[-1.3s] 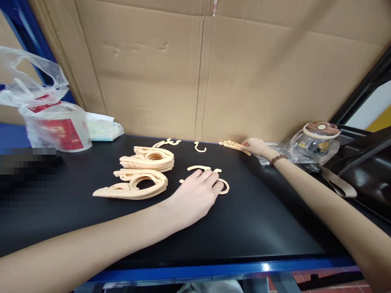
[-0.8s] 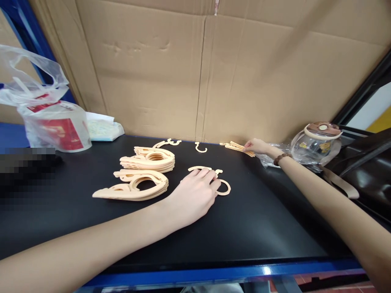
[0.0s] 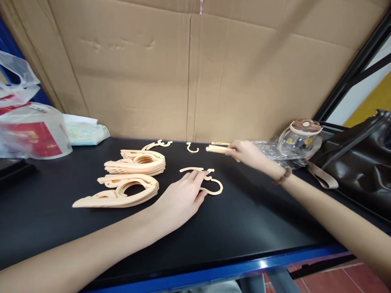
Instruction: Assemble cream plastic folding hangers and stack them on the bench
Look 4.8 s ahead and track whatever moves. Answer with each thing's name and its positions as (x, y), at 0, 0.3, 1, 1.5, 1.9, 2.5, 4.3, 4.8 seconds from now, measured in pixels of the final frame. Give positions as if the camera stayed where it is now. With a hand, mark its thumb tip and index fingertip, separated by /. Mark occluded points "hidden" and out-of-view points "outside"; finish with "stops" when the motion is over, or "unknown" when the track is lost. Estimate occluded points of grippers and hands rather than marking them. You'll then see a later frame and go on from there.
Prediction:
cream plastic hanger hook: (215, 185) (215, 185) (224, 210) (235, 210) (231, 198) (227, 193) (230, 193) (230, 193)
curved cream hanger arm: (220, 149) (213, 169) (209, 167) (204, 168) (214, 159) (213, 162) (205, 186) (204, 184)
curved cream hanger arm: (221, 151) (219, 172) stops
left hand: (203, 190)/(209, 174) (205, 183)/(206, 169) (201, 176)/(205, 176) (194, 155)/(197, 164) (192, 170)/(197, 171) (194, 175)/(192, 180) (209, 190)/(207, 191) (206, 191)/(204, 192)
right hand: (227, 151)/(229, 155) (217, 170)/(219, 172) (225, 201)/(222, 206) (226, 203)/(233, 206) (234, 190)/(235, 189) (233, 194)/(218, 193) unknown

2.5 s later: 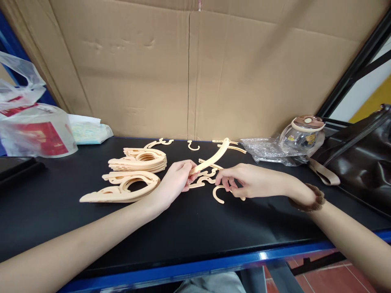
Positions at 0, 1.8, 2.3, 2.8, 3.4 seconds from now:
cream plastic hanger hook: (226, 189) (230, 189) (230, 189) (230, 189) (227, 173)
curved cream hanger arm: (213, 159) (205, 182) stops
left hand: (194, 171)/(193, 176) (208, 186)/(207, 187) (206, 187)/(203, 188) (204, 182)/(199, 188) (210, 181)/(201, 191)

